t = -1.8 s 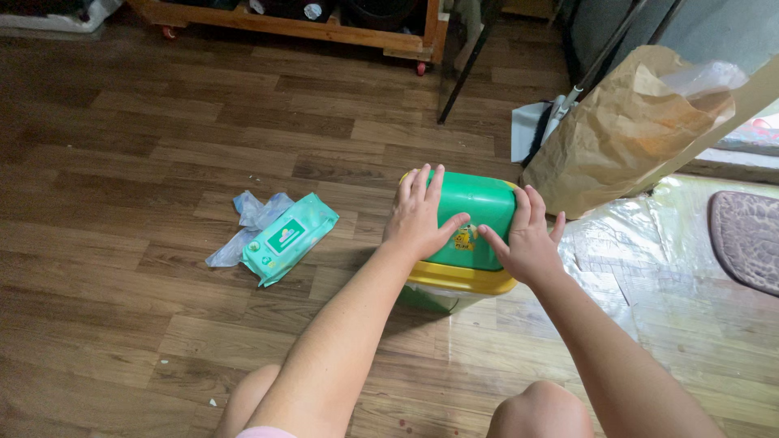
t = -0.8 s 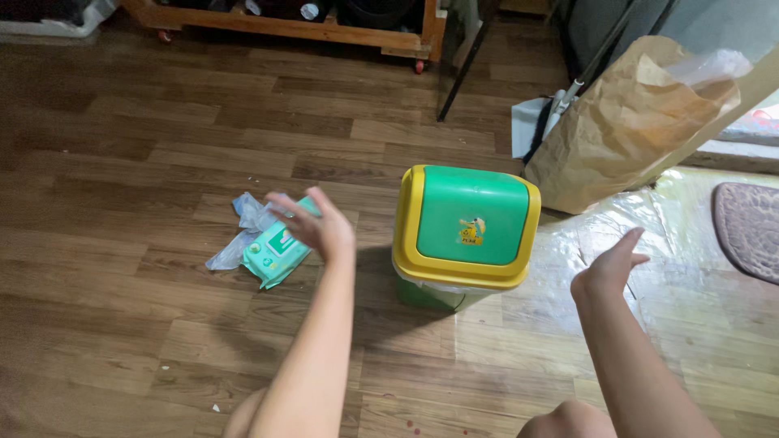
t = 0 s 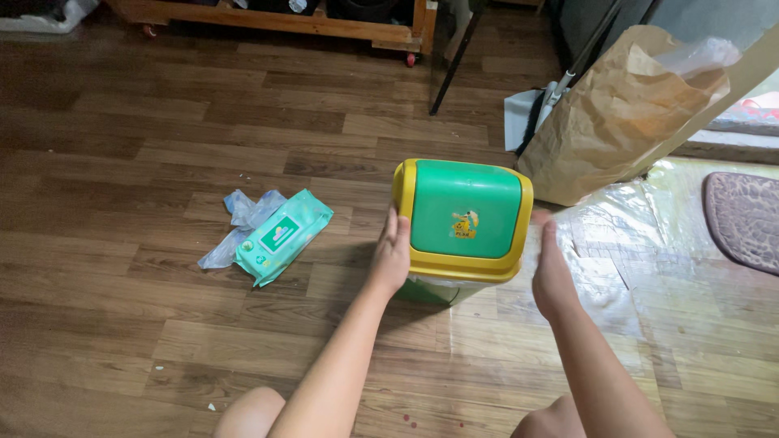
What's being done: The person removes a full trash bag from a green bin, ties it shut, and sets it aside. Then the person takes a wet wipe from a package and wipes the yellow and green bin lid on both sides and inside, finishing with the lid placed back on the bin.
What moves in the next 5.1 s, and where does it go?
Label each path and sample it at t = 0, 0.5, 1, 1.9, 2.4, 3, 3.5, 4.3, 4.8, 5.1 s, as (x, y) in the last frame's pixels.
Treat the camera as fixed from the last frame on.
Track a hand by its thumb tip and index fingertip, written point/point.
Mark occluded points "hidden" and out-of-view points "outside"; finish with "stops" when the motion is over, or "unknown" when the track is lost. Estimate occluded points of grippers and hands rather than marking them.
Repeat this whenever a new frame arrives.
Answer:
yellow and green bin lid: (461, 219) (458, 219) (612, 195) (557, 312) (533, 315) stops
left hand: (397, 217)/(376, 196) (408, 216)/(391, 191) (569, 219)/(533, 162) (523, 291)/(525, 263) (374, 263)/(380, 264) (383, 276)/(390, 278) (387, 276)/(389, 276) (385, 262)/(390, 262) (385, 262)/(390, 266) (382, 263)/(384, 265)
right hand: (548, 226)/(536, 208) (517, 230)/(517, 207) (659, 241)/(680, 221) (573, 346)/(600, 341) (543, 292)/(529, 290) (508, 298)/(497, 295) (495, 298)/(490, 298) (507, 293)/(490, 287) (515, 293)/(507, 289) (530, 294)/(522, 291)

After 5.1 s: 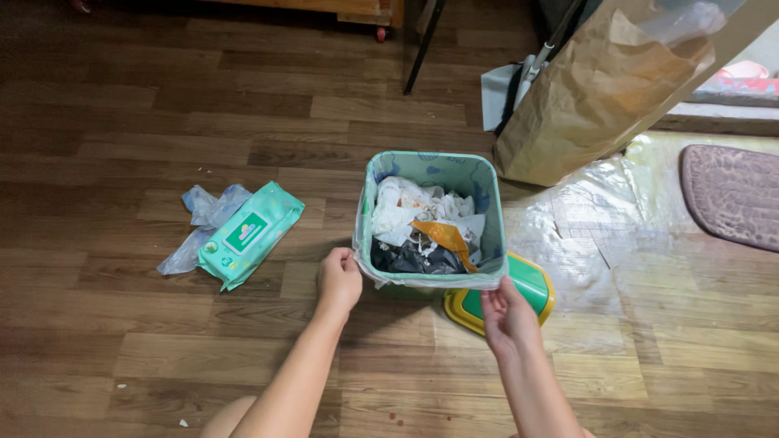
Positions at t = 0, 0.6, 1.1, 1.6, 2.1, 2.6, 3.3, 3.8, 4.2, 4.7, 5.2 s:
full translucent trash bag with blue drawstring: (432, 223) (426, 221) (433, 222) (440, 215) (430, 222) (434, 218) (445, 229) (443, 224) (439, 221) (437, 224) (437, 206)
left hand: (353, 255)/(356, 257) (357, 225)/(359, 224) (345, 189)/(343, 186) (373, 166)/(369, 167) (362, 170)/(361, 165) (351, 200)/(350, 197) (408, 277)/(401, 228) (387, 278)/(397, 221) (372, 255)/(377, 237) (392, 279)/(386, 247) (377, 216)/(386, 207)
right hand: (506, 277)/(498, 274) (422, 293)/(430, 257) (515, 212)/(522, 204) (502, 182)/(500, 186) (508, 195)/(506, 186) (525, 196)/(522, 200) (486, 225)/(491, 189) (488, 212)/(467, 162) (497, 187)/(488, 178) (496, 210)/(481, 199) (506, 162)/(501, 153)

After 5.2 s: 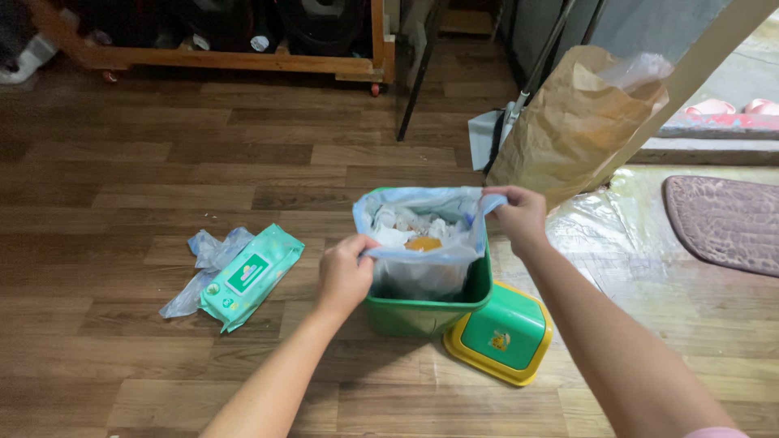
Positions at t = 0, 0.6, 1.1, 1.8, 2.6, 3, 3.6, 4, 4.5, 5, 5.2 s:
green plastic bin: (426, 274) (426, 274) (426, 274) (426, 274) (427, 251) (400, 187) stops
full translucent trash bag with blue drawstring: (422, 242) (417, 180) (318, 121) (264, 291) (325, 330) (354, 320) (409, 301) (407, 294) (407, 301) (415, 311) (421, 312)
left hand: (367, 253)/(375, 245) (329, 104)/(334, 96) outside (245, 240)/(255, 209) (310, 288)/(321, 275) (346, 281)/(354, 267) (405, 283)/(403, 262) (367, 244)/(373, 236) (346, 279)/(342, 273) (364, 310)/(363, 303) (382, 322)/(387, 295)
right hand: (489, 200)/(483, 192) (537, 49)/(535, 30) outside (312, 228)/(279, 220) (477, 279)/(469, 280) (443, 227)/(446, 225) (455, 282)/(467, 274) (458, 270)/(476, 242) (400, 319)/(398, 304) (421, 317)/(422, 312) (425, 318)/(423, 312)

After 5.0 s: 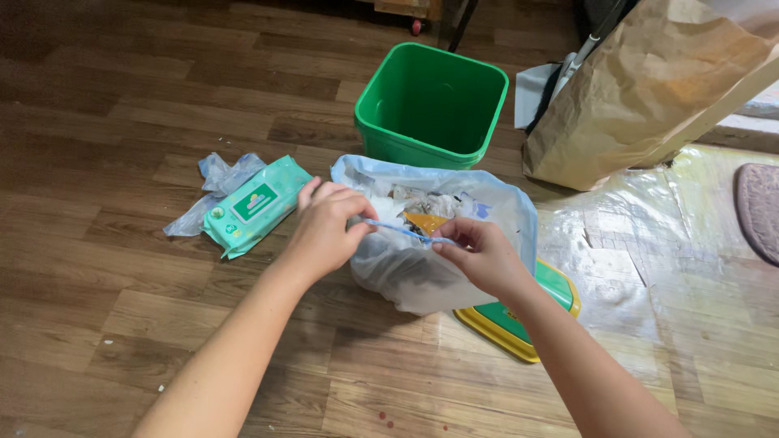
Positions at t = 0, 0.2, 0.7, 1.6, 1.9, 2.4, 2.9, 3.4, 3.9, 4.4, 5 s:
full translucent trash bag with blue drawstring: (428, 240) (435, 243) (440, 241) (401, 245) (399, 247) (403, 244) (397, 244) (404, 246) (398, 248) stops
left hand: (369, 229)/(369, 221) (387, 239)/(398, 208) (400, 262)/(390, 258) (330, 209)/(337, 224) (325, 201)/(333, 212) (321, 197)/(326, 211) (304, 184)/(311, 195) (281, 180)/(290, 191) (306, 169)/(318, 178) (274, 159)/(285, 172) (312, 170)/(319, 194)
right hand: (435, 247)/(436, 243) (438, 249)/(438, 244) (391, 285)/(391, 232) (355, 254)/(361, 224) (359, 244)/(372, 240) (383, 244)/(388, 245) (413, 246)/(413, 238) (447, 251)/(459, 245) (390, 230)/(389, 201) (426, 241)/(422, 234) (359, 231)/(352, 218)

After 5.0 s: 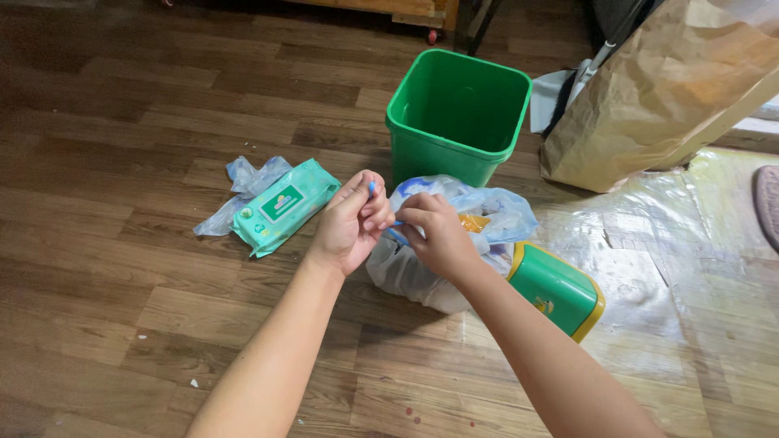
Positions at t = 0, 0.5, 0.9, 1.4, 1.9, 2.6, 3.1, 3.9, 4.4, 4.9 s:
full translucent trash bag with blue drawstring: (438, 246) (438, 247) (443, 248) (444, 244) (442, 248) (429, 256) (434, 265) (436, 259) stops
left hand: (365, 172)/(372, 194) (366, 149)/(375, 163) (386, 129)/(399, 142) (418, 261)/(397, 183) (397, 229)/(410, 217) (445, 228)/(459, 214) (435, 235)/(445, 197) (425, 259)/(430, 238) (401, 258)/(400, 258) (334, 222)/(341, 225)
right hand: (401, 232)/(395, 219) (430, 223)/(426, 195) (426, 239)/(425, 204) (502, 239)/(519, 196) (496, 209)/(494, 202) (446, 293)/(463, 211) (450, 242)/(443, 230) (427, 254)/(419, 247) (443, 247)/(433, 234) (450, 263)/(435, 243)

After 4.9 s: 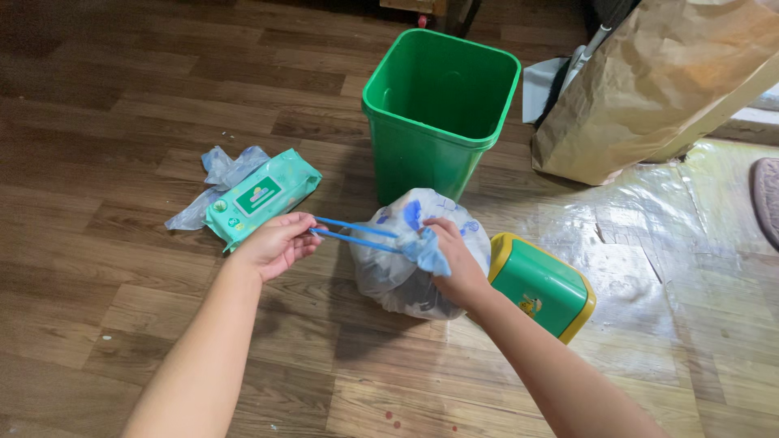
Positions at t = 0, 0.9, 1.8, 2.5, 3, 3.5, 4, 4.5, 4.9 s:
full translucent trash bag with blue drawstring: (417, 254) (425, 256) (416, 254) (417, 253) (405, 253) stops
left hand: (307, 219)/(315, 222) (430, 252)/(427, 255) (496, 299)/(491, 274) (397, 221)/(397, 218) (408, 203)/(397, 200) (402, 227)/(393, 219) (415, 240)/(420, 231) (435, 239)/(438, 227) (411, 243)/(422, 215)
right hand: (430, 263)/(413, 242) (430, 267)/(413, 246) (430, 255)/(424, 247) (426, 242)/(420, 235) (415, 252)/(412, 238) (417, 282)/(408, 249) (427, 230)/(429, 214) (411, 222)/(407, 224) (420, 225)/(411, 226)

